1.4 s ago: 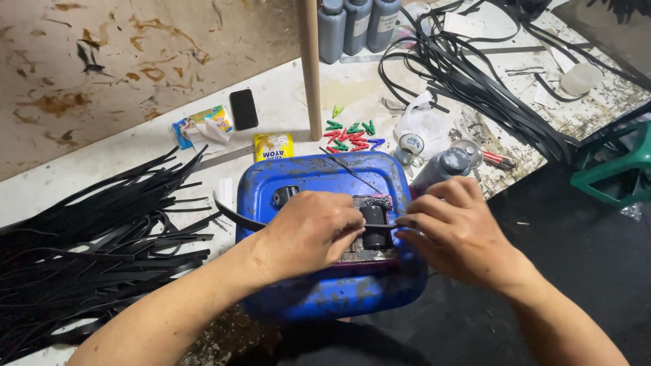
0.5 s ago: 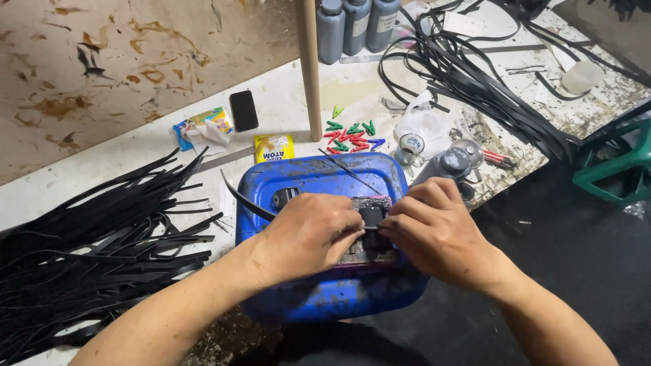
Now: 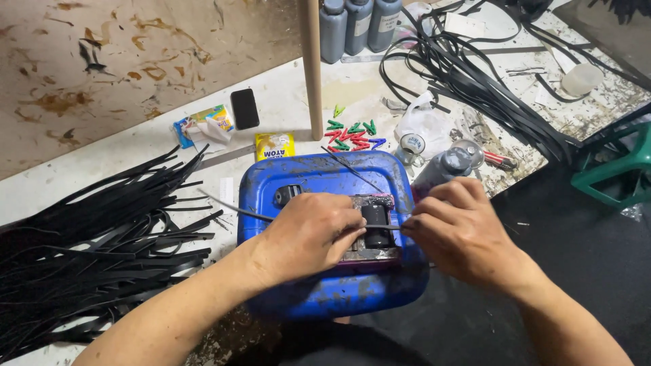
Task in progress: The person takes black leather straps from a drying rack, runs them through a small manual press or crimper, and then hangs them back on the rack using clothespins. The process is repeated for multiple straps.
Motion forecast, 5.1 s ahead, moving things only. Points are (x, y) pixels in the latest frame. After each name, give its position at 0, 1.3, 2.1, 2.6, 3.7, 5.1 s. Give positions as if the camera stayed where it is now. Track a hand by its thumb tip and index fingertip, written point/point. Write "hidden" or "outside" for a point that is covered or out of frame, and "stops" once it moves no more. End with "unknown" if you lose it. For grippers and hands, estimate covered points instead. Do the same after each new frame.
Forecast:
black leather strap: (382, 227) (383, 224) (385, 227) (409, 223) (426, 217) (456, 250)
left hand: (363, 232)/(352, 233) (356, 226)/(353, 231) (360, 228)/(352, 234) (364, 224)/(371, 231) (390, 219)/(381, 222) (402, 276)/(406, 257)
right hand: (403, 229)/(409, 226) (411, 224)/(412, 225) (412, 223)/(414, 227) (436, 215)/(444, 227) (473, 210)/(482, 231) (470, 259)/(500, 275)

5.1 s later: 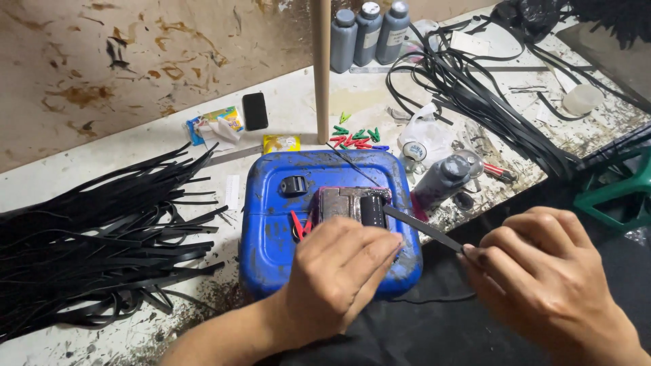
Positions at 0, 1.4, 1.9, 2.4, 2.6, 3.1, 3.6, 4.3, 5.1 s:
black leather strap: (448, 241) outside outside outside outside outside outside outside outside
left hand: (395, 255)/(399, 239) outside outside outside outside outside outside outside outside
right hand: (460, 248)/(487, 265) outside outside outside outside outside outside outside outside

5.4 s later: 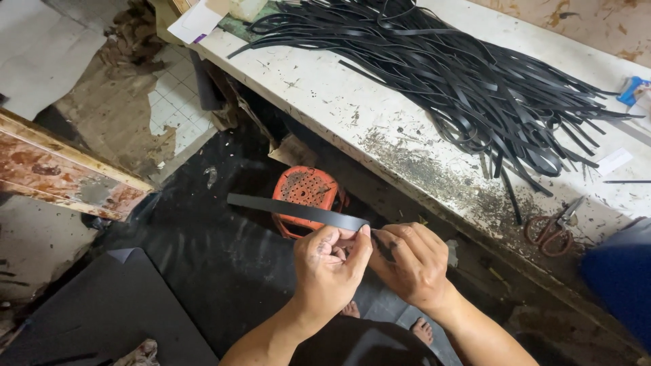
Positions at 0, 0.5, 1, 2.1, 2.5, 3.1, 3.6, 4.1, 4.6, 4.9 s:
black leather strap: (351, 223) (346, 218) (345, 239) (350, 262) (352, 264) (346, 264) (347, 259) (349, 259) (344, 259) (365, 252)
left hand: (367, 229)/(352, 251) (358, 227)/(349, 247) (327, 242)/(330, 259) (339, 275)/(340, 284) (338, 279)/(341, 284) (326, 278)/(326, 282) (306, 272)/(309, 288) (289, 280)/(290, 293) (291, 278)/(297, 290) (309, 292)/(306, 297)
right hand: (364, 239)/(379, 242) (368, 238)/(378, 240) (377, 247)/(363, 260) (368, 263)/(363, 267) (371, 264)/(363, 264) (371, 265)/(362, 263) (383, 257)/(378, 268) (388, 254)/(388, 264) (383, 255)/(384, 263) (353, 261)/(364, 272)

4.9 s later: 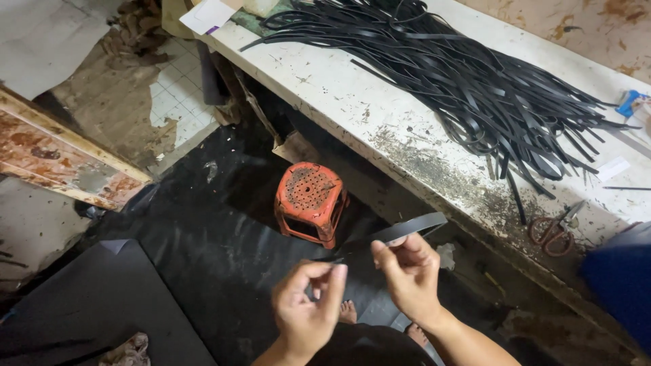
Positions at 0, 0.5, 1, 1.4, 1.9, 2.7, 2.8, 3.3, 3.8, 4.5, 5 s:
black leather strap: (392, 233) (405, 220) (415, 190) (359, 131) (351, 219) (291, 168) (297, 178) (337, 213) (365, 222) (342, 209) (338, 216)
left hand: (339, 268)/(335, 274) (398, 238)/(385, 220) (398, 205)/(394, 213) (338, 170)/(332, 177) (290, 177)/(291, 179) (261, 146)/(262, 152) (266, 156)/(270, 158) (317, 202)/(317, 203) (370, 239)/(366, 237) (285, 180)/(285, 174) (262, 184)/(256, 180)
right hand: (377, 243)/(388, 254) (352, 255)/(358, 255) (355, 263)/(359, 260) (353, 239)/(374, 255) (370, 241)/(381, 254) (367, 246)/(385, 264) (372, 249)/(388, 265) (376, 254)/(394, 265) (377, 244)/(397, 250) (396, 246)/(403, 265) (403, 249)/(412, 266)

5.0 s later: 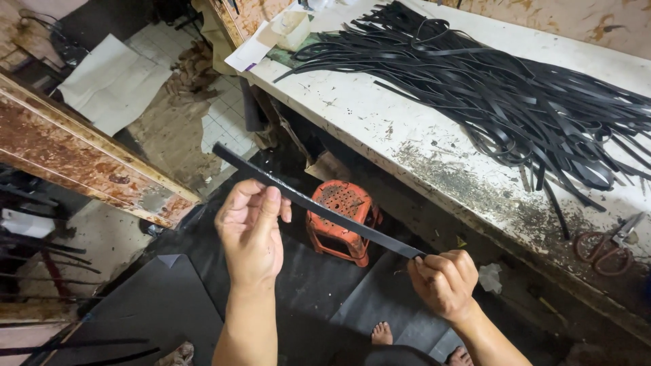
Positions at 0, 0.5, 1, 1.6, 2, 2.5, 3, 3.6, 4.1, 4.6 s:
black leather strap: (346, 223) (355, 231) (365, 236) (376, 236) (380, 238) (405, 226) (373, 22) outside outside outside
left hand: (274, 193)/(270, 190) (296, 214)/(297, 208) (316, 222)/(316, 225) (328, 223)/(320, 225) (314, 220)/(308, 224) (202, 209)/(196, 212) (202, 162)/(206, 170) (217, 63)/(222, 68) (219, 28)/(222, 32) outside
right hand: (415, 257)/(424, 273) (425, 249)/(437, 268) (433, 252)/(443, 265) (436, 254)/(444, 258) (431, 253)/(438, 255) (428, 177)/(438, 190) outside outside outside outside

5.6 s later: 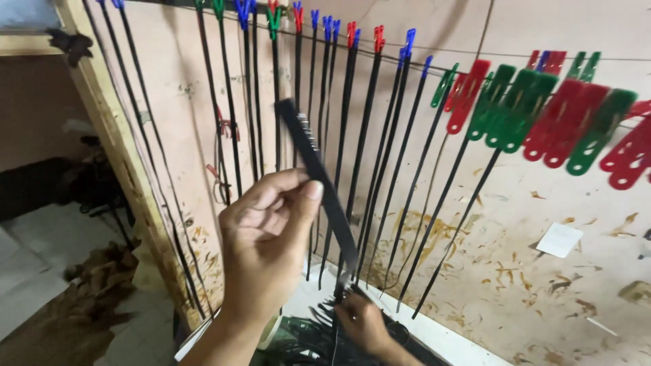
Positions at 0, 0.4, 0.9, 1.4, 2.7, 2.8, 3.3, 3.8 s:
black leather strap: (341, 229) (356, 237) (353, 235) (355, 243) (382, 240) (381, 240) (376, 245) (352, 256)
red clothespin: (466, 97) (466, 97) (448, 89) (443, 96) (427, 77) (426, 77) (422, 84) (398, 78)
left hand: (314, 200)/(320, 193) (357, 174)/(357, 163) (360, 171)/(364, 165) (365, 178)/(367, 180) (396, 172)/(399, 165) (398, 171)/(400, 166) (393, 167)/(398, 165) (352, 213)/(361, 193)
right hand: (337, 308)/(345, 313) (371, 303)/(374, 295) (449, 108)/(450, 87) (429, 87)/(432, 79) (426, 32)/(421, 42) (423, 35)/(419, 43) (408, 49)/(411, 53) (388, 35)/(414, 63)

